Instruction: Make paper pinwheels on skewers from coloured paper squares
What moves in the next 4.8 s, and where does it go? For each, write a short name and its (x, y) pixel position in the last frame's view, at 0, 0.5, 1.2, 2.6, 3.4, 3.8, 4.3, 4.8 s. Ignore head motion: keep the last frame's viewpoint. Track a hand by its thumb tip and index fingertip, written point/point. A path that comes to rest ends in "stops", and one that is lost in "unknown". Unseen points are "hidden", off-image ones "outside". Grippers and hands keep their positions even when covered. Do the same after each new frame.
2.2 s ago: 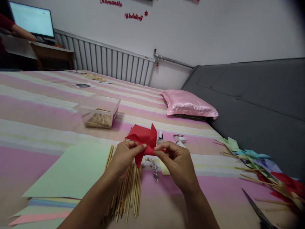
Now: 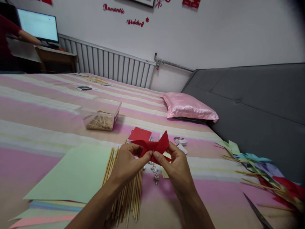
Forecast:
right hand: (155, 151)/(154, 144) (154, 150)/(164, 154) (156, 150)/(154, 147) (154, 151)/(159, 153) (153, 153)/(151, 148) stops

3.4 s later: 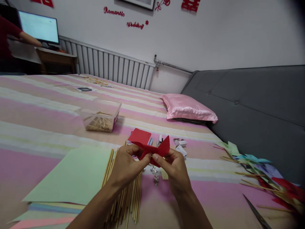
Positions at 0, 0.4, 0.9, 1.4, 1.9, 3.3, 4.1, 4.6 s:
red paper pinwheel: (152, 151) (153, 150) (154, 152) (152, 151) (158, 150) (159, 151) (150, 163) (149, 158)
left hand: (151, 154)/(153, 154) (151, 153)/(152, 157) (154, 156)/(156, 155) (153, 156)/(154, 158) (143, 148)/(142, 150) (114, 170)/(109, 177) (133, 150)/(137, 150) (131, 153)/(140, 153)
right hand: (153, 154)/(151, 149) (153, 153)/(151, 149) (154, 154)/(153, 150) (152, 154)/(151, 149) (157, 151)/(156, 148) (158, 153)/(159, 149) (156, 160)/(156, 160) (158, 157)/(156, 157)

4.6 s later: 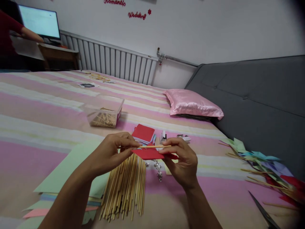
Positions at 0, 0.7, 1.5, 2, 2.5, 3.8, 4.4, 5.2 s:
left hand: (135, 149)/(144, 148) (134, 147)/(143, 147) (133, 147)/(141, 147) (132, 145)/(141, 145) (132, 146)/(141, 146) (130, 149)/(140, 153) stops

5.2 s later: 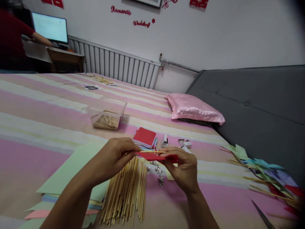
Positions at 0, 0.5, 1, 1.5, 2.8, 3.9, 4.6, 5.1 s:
red paper pinwheel: (156, 156) (156, 157) (156, 156) (160, 154) (172, 153) (142, 206) (151, 205) (154, 218)
wooden skewer: (145, 152) (144, 151) (145, 151) (146, 152) (156, 190) outside outside outside
silver thumbtack: hidden hidden hidden hidden (172, 153) (142, 206) (151, 205) (154, 218)
left hand: (135, 151)/(142, 155) (135, 151)/(143, 154) (135, 151)/(144, 154) (139, 153)/(148, 158) (165, 182)/(164, 180) outside outside outside
right hand: (161, 158)/(161, 157) (161, 157)/(161, 156) (162, 156)/(162, 155) (164, 154)/(169, 152) (165, 174)/(158, 174) outside (171, 221)/(163, 216) outside

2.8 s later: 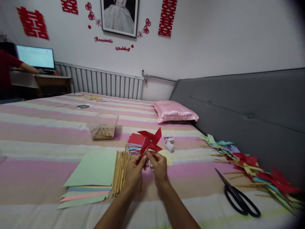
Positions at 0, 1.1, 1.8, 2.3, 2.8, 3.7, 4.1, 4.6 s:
red paper pinwheel: (151, 141) (137, 169) (142, 172) (144, 175) (145, 173) (146, 174) (145, 174) (144, 173)
wooden skewer: (144, 162) (130, 201) (132, 206) (133, 206) (133, 206) (134, 208) (133, 208) (133, 206)
silver thumbtack: (151, 141) (137, 169) (142, 172) (144, 175) (145, 173) (146, 174) (145, 174) (144, 173)
left hand: (148, 156)/(149, 158) (130, 224)/(133, 218) outside/(133, 228) outside/(134, 228) outside/(134, 228) outside outside/(134, 228) outside/(134, 228)
right hand: (147, 152)/(145, 155) (150, 214)/(152, 206) (156, 180)/(152, 181) (161, 181)/(152, 186) (158, 169)/(156, 168) (163, 169)/(161, 169) (160, 173)/(158, 174) (155, 178)/(152, 179)

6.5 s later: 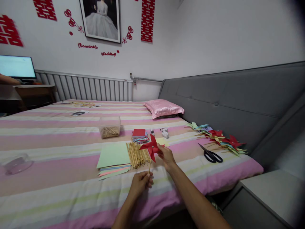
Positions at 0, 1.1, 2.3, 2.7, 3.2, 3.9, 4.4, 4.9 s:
right hand: (157, 144)/(157, 147) (157, 145)/(158, 147) (157, 145)/(158, 150) (158, 143)/(159, 145) (156, 142)/(160, 141) (152, 147)/(153, 146) (152, 146)/(153, 145) (150, 168)/(149, 171)

